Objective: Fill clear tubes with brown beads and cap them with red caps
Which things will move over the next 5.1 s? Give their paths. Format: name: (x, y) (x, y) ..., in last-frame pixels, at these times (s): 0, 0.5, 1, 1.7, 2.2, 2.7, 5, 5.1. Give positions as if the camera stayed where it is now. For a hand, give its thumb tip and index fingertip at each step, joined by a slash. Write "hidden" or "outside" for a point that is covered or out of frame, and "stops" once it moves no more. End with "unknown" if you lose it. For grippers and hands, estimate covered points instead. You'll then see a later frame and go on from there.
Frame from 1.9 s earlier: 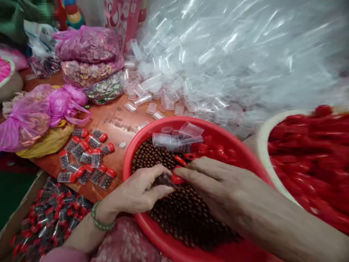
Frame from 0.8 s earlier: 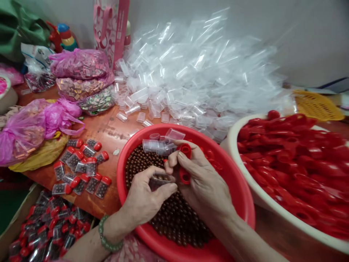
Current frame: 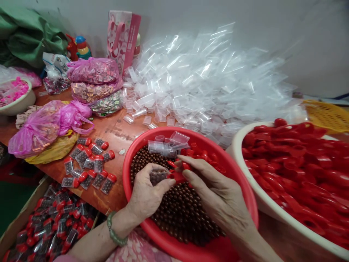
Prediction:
clear plastic tube: (158, 177) (164, 178) (168, 180) (168, 182) (169, 185) (171, 186) hidden (93, 166)
red plastic cap: (178, 175) (178, 180) (180, 171) (173, 173) (174, 177) (176, 176) hidden (96, 159)
red plastic cap: (184, 166) (184, 171) (186, 167) (185, 175) (186, 181) (186, 180) hidden (172, 185)
left hand: (176, 181)/(167, 175) (176, 184)/(175, 176) (182, 186)/(180, 178) (180, 189)/(187, 176) (183, 194)/(190, 182) (180, 194)/(184, 188) (113, 166)/(112, 148) (132, 191)/(139, 171)
right hand: (183, 170)/(175, 158) (185, 187)/(170, 173) (183, 169)/(178, 158) (174, 174)/(168, 166) (175, 181)/(167, 173) (175, 178)/(167, 169) (171, 185)/(167, 191) (180, 181)/(176, 187)

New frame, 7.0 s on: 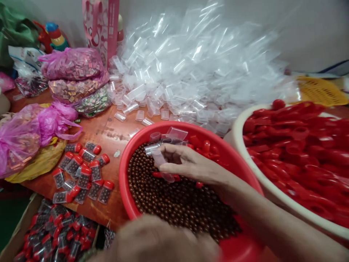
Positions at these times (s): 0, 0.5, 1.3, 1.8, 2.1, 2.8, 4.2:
clear plastic tube: (159, 158) (164, 182) (185, 173) (182, 181) (181, 185) (179, 193) (170, 199)
clear plastic tube: (168, 175) (183, 198) (201, 174) (208, 204) (204, 202) (195, 195) hidden
left hand: (153, 221)/(173, 211) (167, 185)/(169, 172) (188, 187)/(188, 164) (154, 188)/(155, 187) (160, 190)/(159, 196) (184, 201)/(185, 189) (191, 220)/(184, 201)
right hand: (156, 165)/(159, 163) (174, 180)/(165, 194) (194, 189)/(181, 163) (218, 206)/(209, 205) (198, 195)/(191, 204) (194, 204)/(187, 194) (194, 212)/(181, 192)

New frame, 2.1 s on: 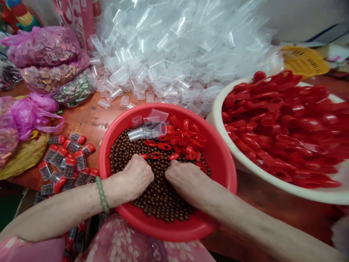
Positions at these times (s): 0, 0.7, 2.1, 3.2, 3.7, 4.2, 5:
clear plastic tube: (154, 166) (154, 174) (139, 180) (109, 160) (109, 161) (124, 167) (122, 161)
clear plastic tube: (181, 180) (171, 175) hidden (155, 180) stops
red plastic cap: hidden hidden hidden (145, 150) (143, 152) (141, 154) (134, 149)
left hand: (141, 174)/(142, 180) (158, 181)/(160, 170) (152, 196)/(154, 181) (115, 162)/(122, 155) (118, 162)/(122, 155) (137, 170)/(135, 163) (138, 167)/(132, 154)
right hand: (177, 174)/(170, 183) (169, 183)/(163, 175) (160, 189)/(149, 172) (149, 156)/(148, 158) (142, 158)/(140, 164) (145, 135)/(142, 126) (149, 150)/(156, 143)

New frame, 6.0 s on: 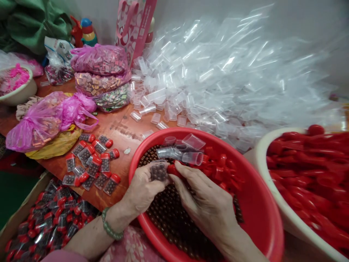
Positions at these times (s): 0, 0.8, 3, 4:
clear plastic tube: (159, 172) (174, 183) (158, 197) (153, 201)
red plastic cap: (173, 170) (177, 161) (161, 182) (157, 185)
left hand: (172, 187)/(172, 168) (178, 199)/(187, 178) (161, 163)/(168, 180) (156, 165)/(157, 183)
right hand: (175, 176)/(170, 167) (178, 164)/(171, 153) (156, 193)/(156, 171) (156, 195)/(151, 176)

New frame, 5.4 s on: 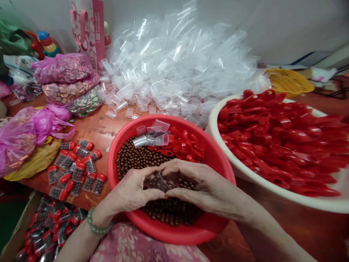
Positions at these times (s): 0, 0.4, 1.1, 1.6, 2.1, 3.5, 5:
clear plastic tube: (157, 182) (156, 183) (153, 182) (145, 168) (145, 174) (141, 169) (143, 169)
red plastic cap: hidden hidden hidden hidden hidden (157, 182) (159, 172)
left hand: (168, 196)/(174, 176) (164, 193)/(162, 189) (157, 188)/(153, 186) (152, 175)/(151, 172) (155, 181)/(153, 175) (154, 173)/(149, 166) (152, 173)/(151, 165)
right hand: (168, 188)/(161, 179) (162, 187)/(162, 183) (157, 184)/(165, 188) (172, 190)/(173, 189) (169, 151)/(171, 150) (156, 181)/(152, 185) (163, 176)/(155, 166)

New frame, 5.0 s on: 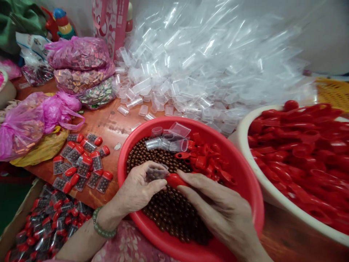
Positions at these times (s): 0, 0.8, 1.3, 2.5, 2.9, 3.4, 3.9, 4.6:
clear plastic tube: (156, 174) (163, 182) (162, 180) (140, 188) (113, 168) (91, 152) stops
red plastic cap: (176, 180) (170, 172) (164, 171) (142, 179) (114, 160) (90, 145) stops
clear plastic tube: (179, 146) (179, 146) (179, 146) (179, 146) (178, 145) hidden hidden (166, 182)
left hand: (171, 183)/(168, 173) (171, 190)/(175, 187) (175, 191)/(177, 187) (120, 161)/(142, 183) (80, 147)/(81, 145) (153, 183)/(153, 179) (144, 183)/(149, 178) (165, 196)/(169, 163)
right hand: (183, 187)/(176, 176) (173, 177)/(166, 167) (156, 191)/(160, 167) (152, 179)/(148, 158) (174, 147)/(176, 137) (175, 177)/(165, 178) (169, 182)/(162, 184) (164, 200)/(153, 177)

